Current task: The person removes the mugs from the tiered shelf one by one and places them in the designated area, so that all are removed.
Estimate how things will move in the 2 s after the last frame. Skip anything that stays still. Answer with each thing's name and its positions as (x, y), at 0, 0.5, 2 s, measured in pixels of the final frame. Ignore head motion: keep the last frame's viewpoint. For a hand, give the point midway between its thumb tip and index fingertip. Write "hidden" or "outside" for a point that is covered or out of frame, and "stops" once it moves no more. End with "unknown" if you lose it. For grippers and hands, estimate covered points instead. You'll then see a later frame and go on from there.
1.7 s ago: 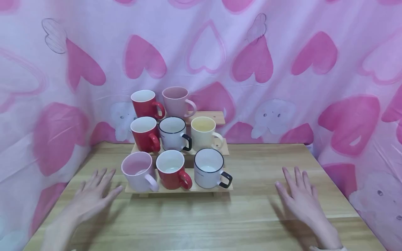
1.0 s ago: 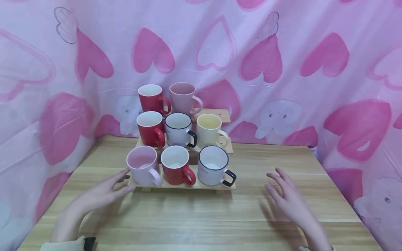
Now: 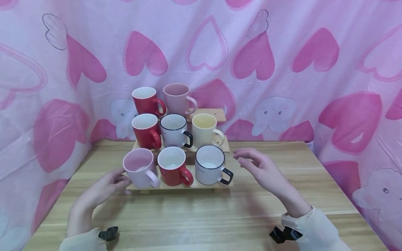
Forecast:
right hand: (238, 159) (215, 120) (189, 100)

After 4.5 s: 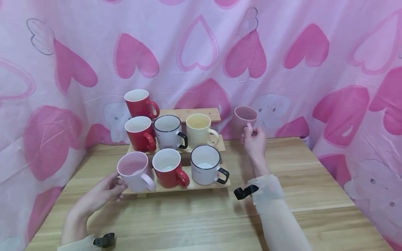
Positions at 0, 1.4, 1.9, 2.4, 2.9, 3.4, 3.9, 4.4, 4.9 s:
dusty pink mug: (244, 121) (240, 136) stops
right hand: (248, 129) (243, 145) (242, 145) (243, 147) (244, 146) (247, 139) (230, 137) (177, 135) (151, 112)

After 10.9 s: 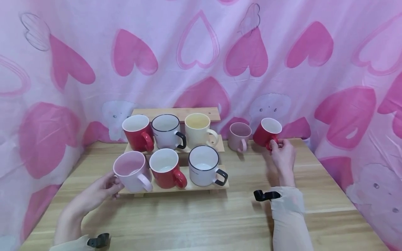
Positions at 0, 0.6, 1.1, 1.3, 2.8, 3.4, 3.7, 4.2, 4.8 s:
red mug with white interior: (267, 132) (263, 138) (259, 140) stops
right hand: (275, 142) (270, 145) (265, 146) (265, 147) (269, 141) (242, 137) (231, 136) (218, 132) (213, 139)

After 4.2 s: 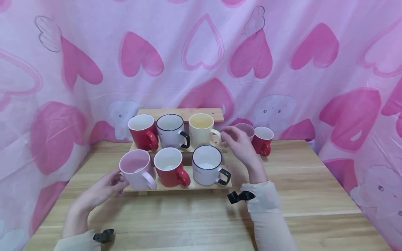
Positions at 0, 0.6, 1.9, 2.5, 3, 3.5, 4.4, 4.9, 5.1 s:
pale yellow mug: (202, 129) (202, 129) (204, 129) (217, 121) (241, 116) (262, 116) (279, 116) (291, 120) (294, 124)
right hand: (221, 132) (216, 139) (218, 138) (232, 132) (255, 128) (275, 129) (292, 128) (302, 133) (304, 135)

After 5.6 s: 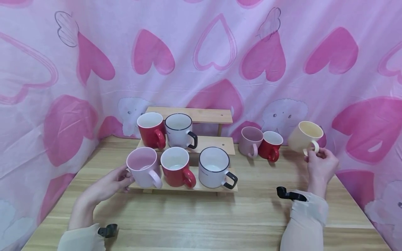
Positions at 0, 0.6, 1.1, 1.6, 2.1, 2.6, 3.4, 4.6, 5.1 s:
pale yellow mug: (305, 137) (298, 143) (293, 146) stops
right hand: (314, 149) (308, 155) (302, 156) (300, 158) (298, 158) (296, 158) (308, 150) (229, 135) (205, 140)

